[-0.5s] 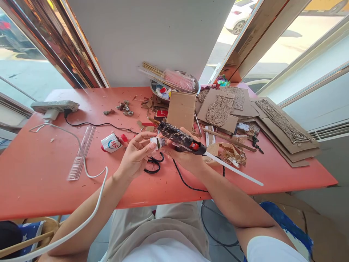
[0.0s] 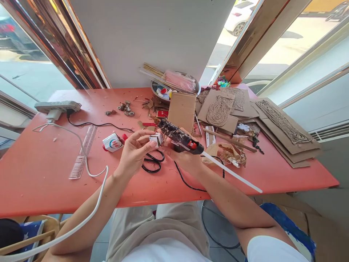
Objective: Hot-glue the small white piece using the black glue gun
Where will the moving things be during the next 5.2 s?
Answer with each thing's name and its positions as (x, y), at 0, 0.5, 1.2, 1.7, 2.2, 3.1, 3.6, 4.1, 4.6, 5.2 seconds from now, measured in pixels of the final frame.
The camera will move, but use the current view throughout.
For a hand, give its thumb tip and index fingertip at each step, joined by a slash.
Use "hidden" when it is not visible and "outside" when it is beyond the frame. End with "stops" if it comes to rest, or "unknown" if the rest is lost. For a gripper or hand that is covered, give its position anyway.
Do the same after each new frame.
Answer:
black hot glue gun: (181, 138) (181, 141) (176, 144) (177, 144) (178, 142) (177, 143) (178, 143) (176, 143) (179, 140) (180, 140)
small white piece: (156, 140) (142, 128) (142, 129) (142, 129) (142, 129) (141, 129) (140, 128) (142, 128) (140, 128) (139, 128)
left hand: (158, 140)/(154, 135) (145, 134)/(142, 128) (142, 134)/(142, 129) (144, 133)/(142, 129) (145, 133)/(141, 129) (143, 134)/(141, 128) (143, 134)/(140, 128) (141, 134)/(141, 129) (143, 134)/(138, 128) (144, 134)/(136, 127)
right hand: (155, 146)/(167, 142) (161, 150)/(173, 148) (162, 156)/(171, 153) (165, 154)/(172, 152) (168, 153)/(174, 150) (166, 154)/(175, 150) (167, 155)/(173, 149) (161, 153)/(173, 150) (164, 150)/(177, 146) (167, 151)/(177, 146)

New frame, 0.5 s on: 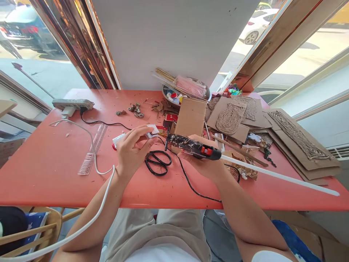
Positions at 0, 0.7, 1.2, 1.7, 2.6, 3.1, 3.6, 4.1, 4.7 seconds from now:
right hand: (172, 154)/(182, 153) (173, 160)/(180, 157) (176, 159)/(180, 156) (179, 158)/(183, 155) (177, 159)/(184, 155) (179, 160)/(182, 154) (172, 157)/(182, 155) (175, 154)/(186, 152) (179, 156)/(186, 152)

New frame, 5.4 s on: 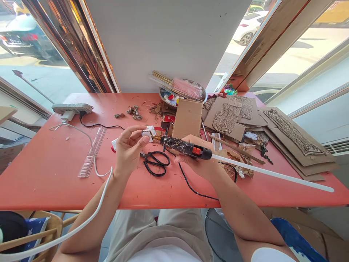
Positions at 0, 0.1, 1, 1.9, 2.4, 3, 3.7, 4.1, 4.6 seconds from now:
black hot glue gun: (185, 148) (185, 148) (181, 152) (182, 148) (182, 148) (185, 150) (187, 151) (191, 147) (192, 146)
small white piece: (148, 133) (148, 133) (149, 133) (163, 144) (163, 144) (164, 145) (163, 148) (160, 144) (160, 146)
left hand: (149, 136)/(145, 129) (149, 136)/(144, 129) (146, 133)/(144, 128) (167, 144)/(160, 139) (168, 141)/(161, 139) (167, 142)/(161, 142) (169, 147)/(158, 139) (169, 153)/(152, 138) (170, 155)/(161, 139)
right hand: (174, 158)/(180, 154) (174, 158)/(180, 154) (168, 163)/(179, 158) (161, 148)/(171, 145) (160, 147)/(169, 144) (160, 150)/(172, 145) (160, 156)/(172, 148) (165, 165)/(180, 148) (167, 161)/(176, 148)

